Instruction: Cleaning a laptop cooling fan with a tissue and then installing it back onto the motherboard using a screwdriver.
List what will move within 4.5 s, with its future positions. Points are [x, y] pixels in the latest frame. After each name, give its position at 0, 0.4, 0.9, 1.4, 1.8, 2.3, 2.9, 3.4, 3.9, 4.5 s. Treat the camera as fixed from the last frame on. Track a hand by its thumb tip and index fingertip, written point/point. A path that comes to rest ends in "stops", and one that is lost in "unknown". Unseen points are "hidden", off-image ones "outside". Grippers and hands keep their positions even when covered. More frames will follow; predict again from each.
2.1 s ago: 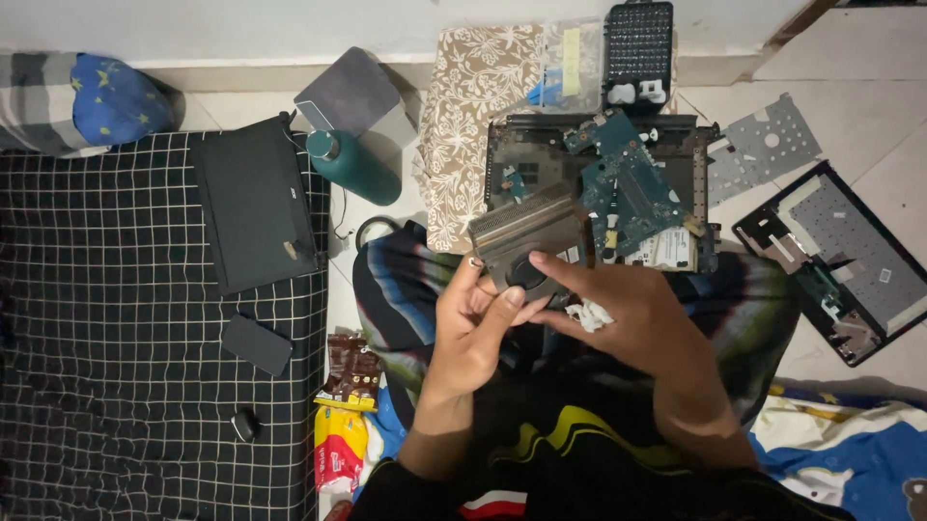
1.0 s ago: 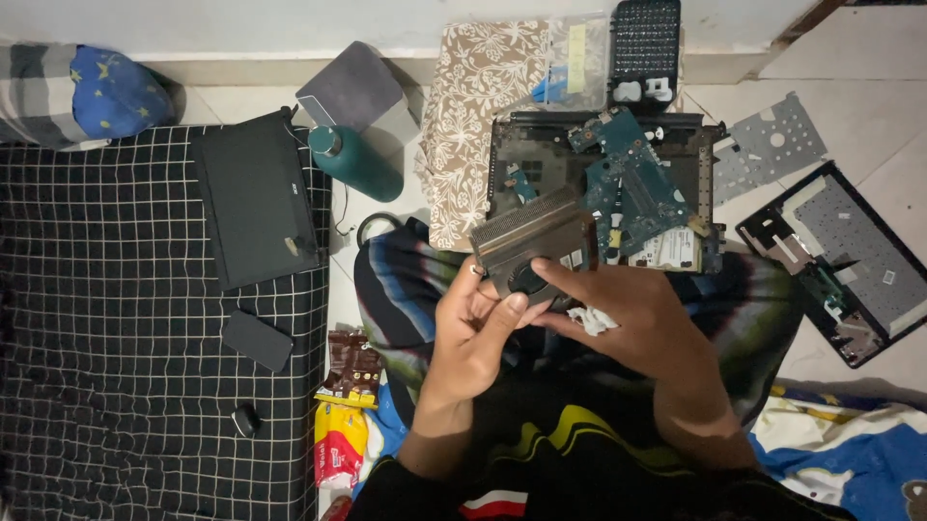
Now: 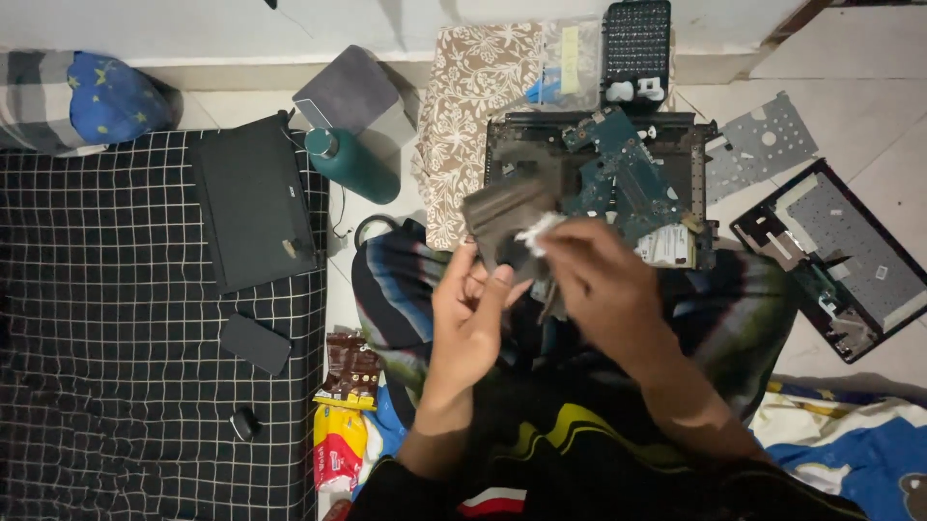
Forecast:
laptop cooling fan with copper heat pipe: [510, 232] [472, 221] [466, 226] [465, 228] [470, 231] [514, 270] [521, 255] [525, 235] [527, 229] [477, 242]
crumpled white tissue: [539, 233] [510, 239] [548, 224] [525, 240] [527, 225] [553, 277] [580, 329] [590, 238] [555, 221] [612, 216]
left hand: [505, 270]/[496, 225] [472, 272]/[467, 248] [465, 269]/[447, 235] [471, 278]/[456, 245] [479, 282]/[462, 249] [503, 283]/[464, 222] [508, 282]/[502, 217] [521, 267]/[513, 219] [523, 271]/[515, 231] [476, 269]/[451, 239]
right hand: [552, 249]/[538, 242] [513, 265]/[499, 263] [568, 220]/[567, 216] [546, 259]/[537, 239] [549, 230]/[543, 221] [572, 279]/[552, 268] [558, 299]/[582, 318] [600, 210]/[626, 222] [552, 241]/[544, 236] [618, 215]/[614, 211]

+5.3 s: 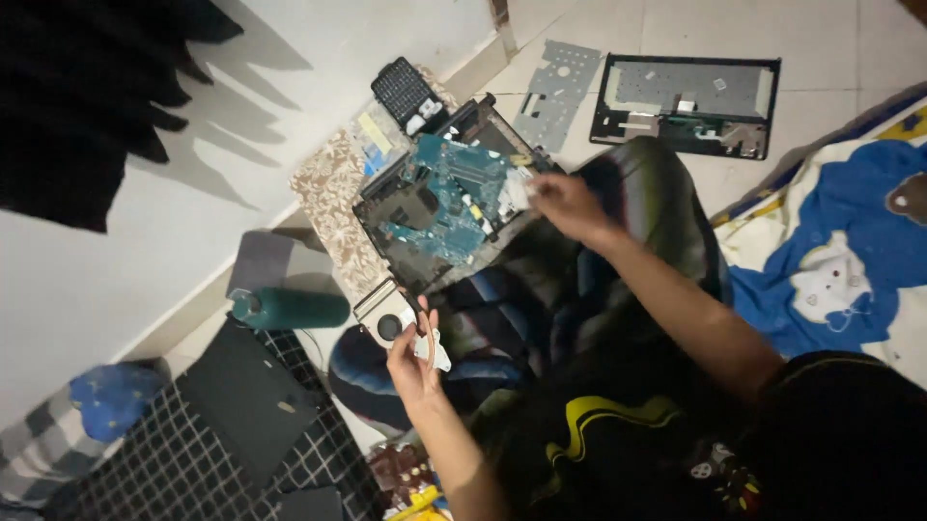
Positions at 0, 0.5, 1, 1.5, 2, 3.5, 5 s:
laptop cooling fan with copper heat pipe: [390, 318] [429, 364] [436, 391] [394, 300] [360, 183] [446, 203] [445, 206]
crumpled white tissue: [517, 190] [502, 157] [504, 139] [496, 163] hidden hidden hidden
screwdriver with yellow label: [477, 214] [477, 214] [477, 214] [483, 217] [479, 120] [481, 135] [486, 133]
left hand: [416, 324]/[398, 305] [466, 386]/[434, 342] [470, 418]/[436, 369] [424, 320]/[399, 277] [321, 195]/[361, 166] [426, 206]/[432, 192] [429, 208]/[433, 193]
right hand: [532, 203]/[526, 188] [506, 161]/[494, 145] [514, 129]/[525, 139] [470, 222]/[458, 217] [467, 144]/[463, 138] [457, 154]/[464, 139] [464, 160]/[464, 142]

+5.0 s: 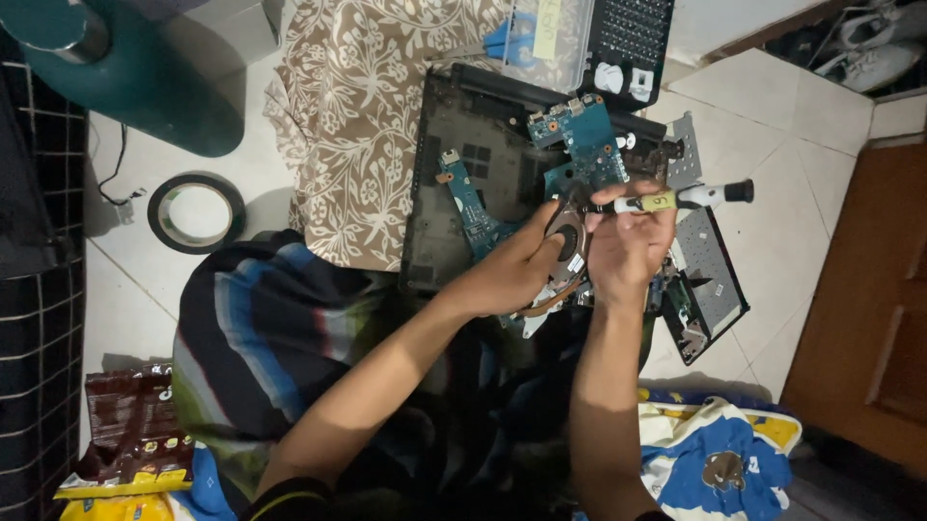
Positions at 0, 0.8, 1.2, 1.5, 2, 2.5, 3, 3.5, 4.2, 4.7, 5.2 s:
laptop cooling fan with copper heat pipe: [565, 242] [568, 242] [568, 241] [568, 240] [570, 240] [570, 241] [572, 238] [572, 238] [572, 222] [581, 226] [582, 226]
screwdriver with yellow label: [662, 201] [672, 207] [671, 212] [671, 225] [664, 208] [668, 205] [673, 217] [672, 219] [679, 278] [663, 303] [659, 305]
left hand: [558, 235]/[550, 195] [560, 241]/[556, 197] [551, 241]/[555, 199] [558, 239]/[554, 198] [557, 236]/[552, 195] [561, 237]/[556, 194] [557, 237]/[557, 194] [560, 237]/[559, 196] [560, 245]/[546, 192] [578, 273]/[577, 202] [569, 276]/[592, 200]
right hand: [628, 212]/[643, 188] [652, 206]/[645, 196] [647, 208]/[642, 202] [649, 220]/[635, 212] [631, 212]/[647, 205] [644, 208]/[660, 196] [663, 215]/[660, 208] [660, 215]/[658, 210] [660, 273]/[653, 268] [611, 282]/[633, 285] [601, 284]/[620, 285]

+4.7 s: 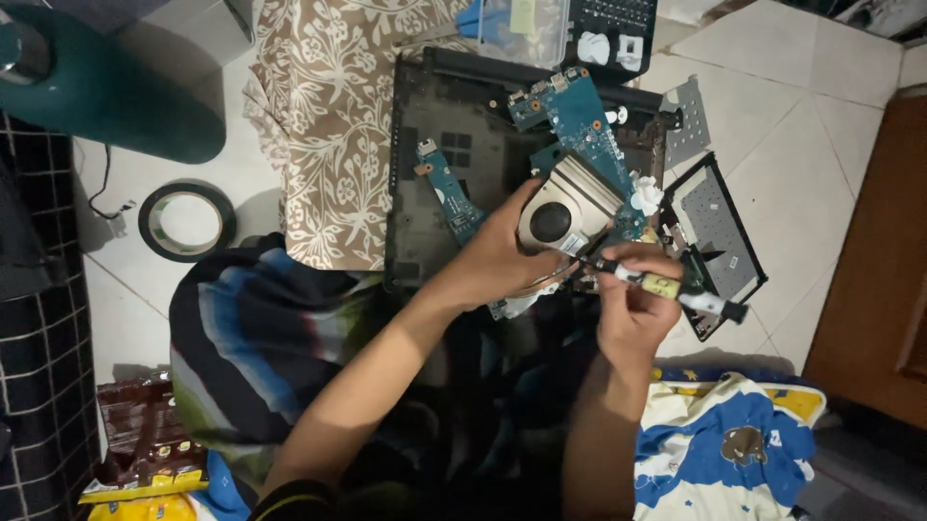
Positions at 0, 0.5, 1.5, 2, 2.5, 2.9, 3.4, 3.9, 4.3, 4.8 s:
left hand: [566, 262]/[564, 186] [555, 266]/[577, 184] [567, 259]/[566, 173] [566, 261]/[565, 172] [568, 259]/[568, 172] [561, 260]/[584, 187] [561, 263]/[581, 193] [558, 262]/[584, 198] [563, 259]/[571, 182] [549, 232]/[549, 178]
right hand: [604, 268]/[628, 269] [594, 271]/[614, 270] [597, 260]/[610, 262] [598, 260]/[614, 262] [600, 253]/[618, 254] [602, 251]/[623, 257] [610, 253]/[627, 255] [599, 249]/[618, 253] stops

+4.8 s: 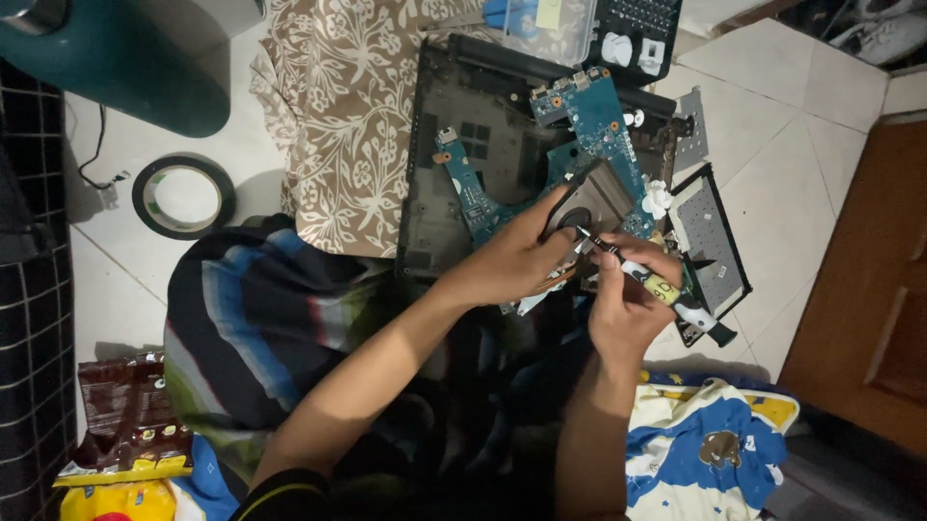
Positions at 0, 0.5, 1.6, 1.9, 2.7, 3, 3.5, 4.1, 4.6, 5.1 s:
laptop cooling fan with copper heat pipe: [587, 213] [590, 214] [589, 215] [589, 216] [584, 234] [581, 239] [552, 224] [565, 242] [565, 244] [576, 250]
screwdriver with yellow label: [660, 288] [663, 288] [663, 287] [651, 297] [702, 246] [663, 207] [629, 206] [644, 228] [650, 228] [661, 234]
left hand: [570, 230]/[569, 177] [564, 237]/[567, 185] [563, 240]/[564, 185] [565, 247]/[567, 186] [573, 236]/[582, 211] [558, 236]/[569, 229] [527, 238]/[536, 176] [525, 247]/[543, 194] [521, 256]/[546, 189] [540, 238]/[556, 208]
right hand: [611, 251]/[627, 258] [613, 251]/[628, 256] [612, 251]/[629, 255] [598, 260]/[609, 267] [654, 256]/[658, 249] [641, 229]/[625, 229] [616, 225]/[592, 224] [638, 239]/[611, 242] [641, 240]/[611, 244] [660, 239]/[627, 231]

